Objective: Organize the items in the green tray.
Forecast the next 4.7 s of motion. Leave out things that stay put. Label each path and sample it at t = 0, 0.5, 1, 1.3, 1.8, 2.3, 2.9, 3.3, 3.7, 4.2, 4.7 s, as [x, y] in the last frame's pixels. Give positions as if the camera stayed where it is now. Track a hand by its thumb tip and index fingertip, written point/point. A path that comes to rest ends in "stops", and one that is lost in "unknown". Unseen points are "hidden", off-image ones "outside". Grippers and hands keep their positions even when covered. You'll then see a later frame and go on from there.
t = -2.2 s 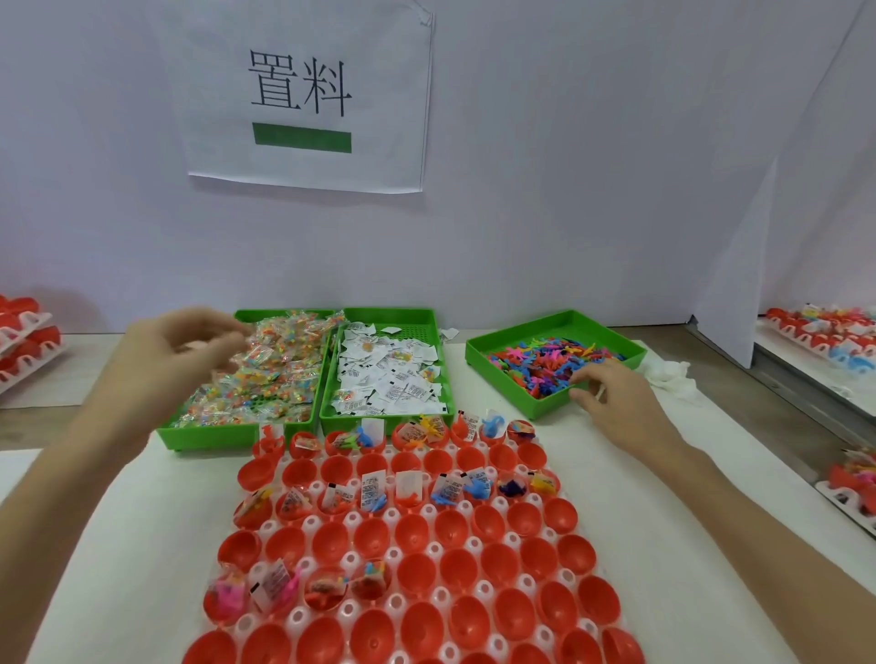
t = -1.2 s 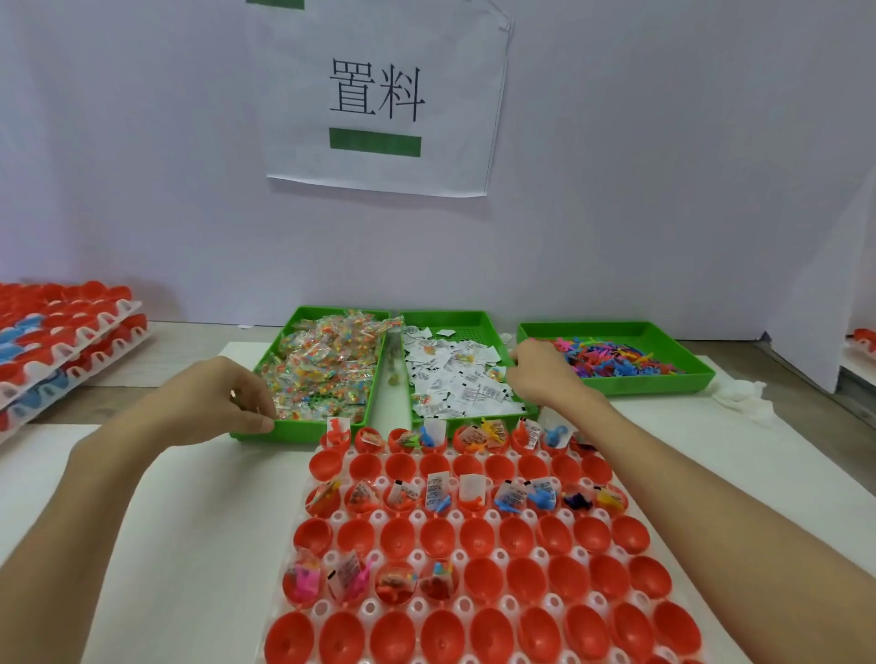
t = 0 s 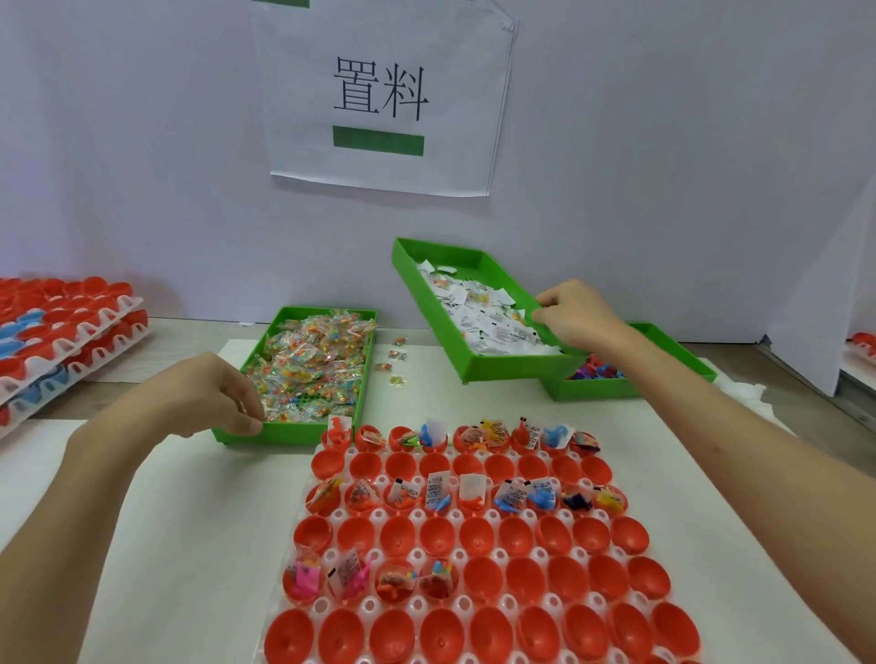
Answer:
green tray of candy packets: [308, 372] [290, 366] [274, 371] [278, 375] [258, 354] [275, 339] stops
green tray of white paper slips: [479, 312] [446, 329] [455, 369] [452, 371] [456, 361] [455, 357] [455, 350] stops
rack of red egg shell halves: [474, 548] [474, 548] [474, 548] [474, 548] [474, 548] [474, 548] [474, 548] [474, 548] [472, 544] [467, 481] [465, 475]
left hand: [256, 430]/[259, 425] [241, 425]/[246, 419] [237, 428]/[244, 424] [261, 425]/[271, 419] [301, 383]/[318, 377] [298, 383]/[307, 349] [292, 390]/[305, 358] [147, 569]/[209, 544] [200, 536]/[275, 547] [268, 453]/[302, 461] [297, 366]/[309, 372]
right hand: [545, 319]/[557, 320] [485, 292]/[476, 289] [474, 330]/[464, 328] [408, 348]/[407, 348] [434, 390]/[436, 388] [434, 379]/[433, 376] [598, 340]/[577, 335] [790, 563]/[691, 566] [744, 522]/[686, 527] [655, 447]/[624, 443] [598, 353]/[588, 349]

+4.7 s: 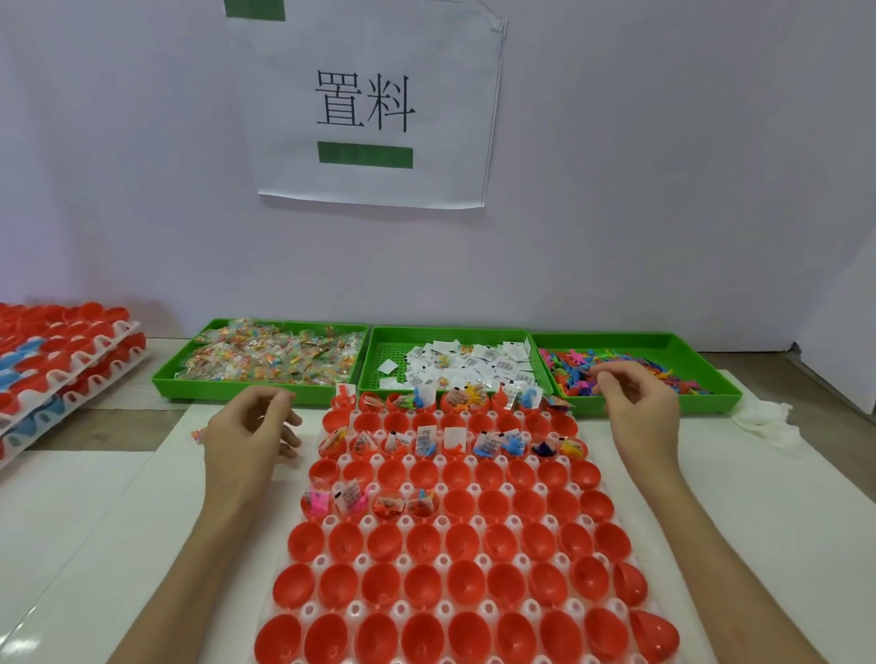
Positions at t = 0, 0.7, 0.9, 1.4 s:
green tray of candy packets: [267, 360] [265, 360] [268, 361] [228, 371]
left hand: [283, 397]/[293, 404] [307, 399]/[317, 382] [301, 396]/[309, 384] [251, 388]/[253, 396]
right hand: [602, 376]/[590, 372] [599, 395]/[588, 391] [601, 394]/[591, 393] [610, 386]/[605, 392]

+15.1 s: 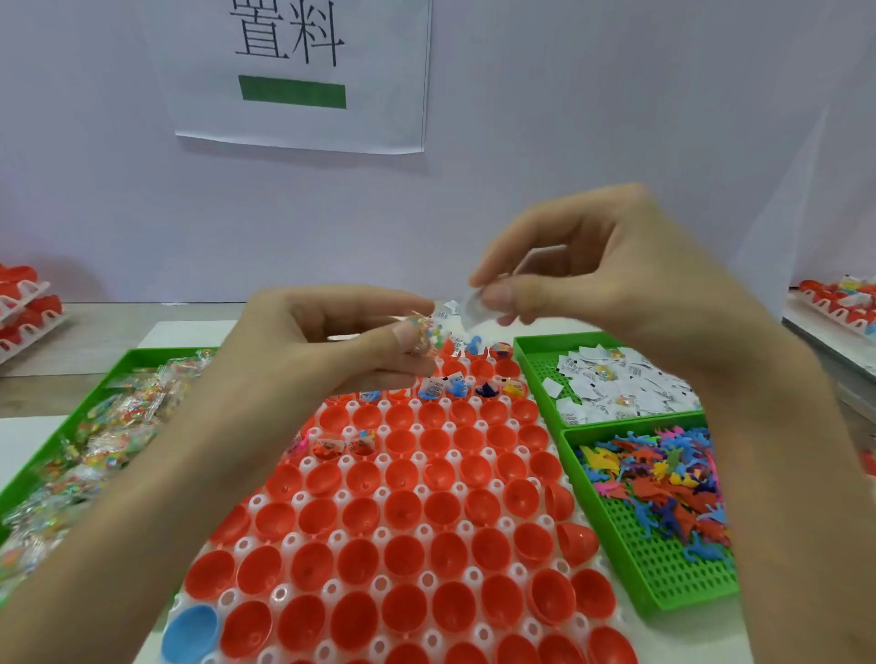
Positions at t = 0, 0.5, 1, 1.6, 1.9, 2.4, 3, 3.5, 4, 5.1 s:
small clear candy packet: [424, 334] [422, 302] [427, 303] hidden hidden hidden hidden hidden hidden hidden
small white folded paper slip: [476, 305] [443, 304] [448, 287] [427, 315] [419, 316] [425, 337] [457, 348] [474, 352] [462, 331] [438, 307]
small red toy dinosaur: hidden hidden hidden hidden hidden hidden [655, 402] [522, 314] [477, 314] [457, 315]
left hand: [419, 336]/[437, 304] [421, 327]/[428, 287] [404, 304]/[420, 293] [426, 304]/[434, 289] [409, 315]/[423, 290] [419, 326]/[436, 306] [454, 339]/[473, 323] [454, 350]/[472, 334] [477, 335]/[484, 300] [464, 334]/[461, 279]
right hand: [482, 302]/[480, 281] [437, 295]/[449, 279] [446, 279]/[459, 264] [411, 302]/[431, 290] [482, 253]/[478, 259] [625, 464]/[633, 456] [659, 395]/[634, 380] [537, 304]/[524, 290] [479, 288]/[479, 263] [451, 299]/[461, 281]

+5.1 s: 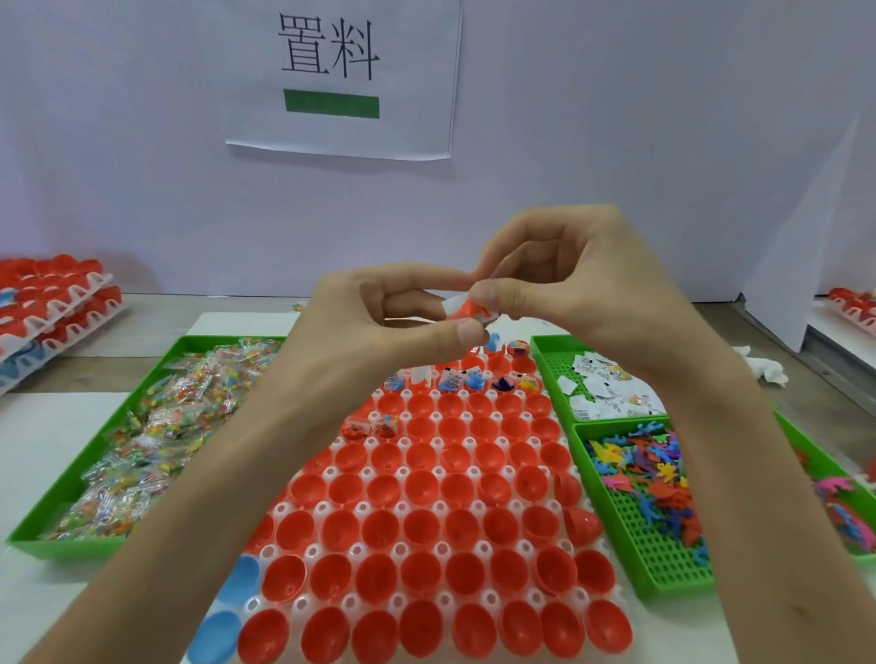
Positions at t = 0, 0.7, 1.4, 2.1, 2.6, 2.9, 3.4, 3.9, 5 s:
small white folded paper slip: [458, 304] [418, 354] hidden hidden [420, 423] stops
small red toy dinosaur: [475, 311] [425, 358] [420, 428] stops
small clear candy packet: hidden hidden hidden hidden hidden hidden [257, 357] [276, 335] [423, 327]
small white printed paper slip: hidden hidden hidden hidden hidden hidden hidden [593, 350] [437, 329]
left hand: [480, 327]/[479, 279] [428, 363]/[422, 344] [352, 311]/[367, 310] [329, 302]/[342, 300] [267, 381]/[275, 365] [258, 383]/[266, 373] [247, 357]/[260, 364] [260, 322]/[281, 326] [423, 298]/[437, 306]
right hand: [470, 296]/[479, 280] [424, 355]/[424, 347] [415, 424]/[409, 424] [414, 412]/[408, 417] [500, 294]/[496, 307] [619, 279]/[614, 293] [597, 403]/[584, 384] [591, 349]/[592, 348] [430, 335]/[452, 324]

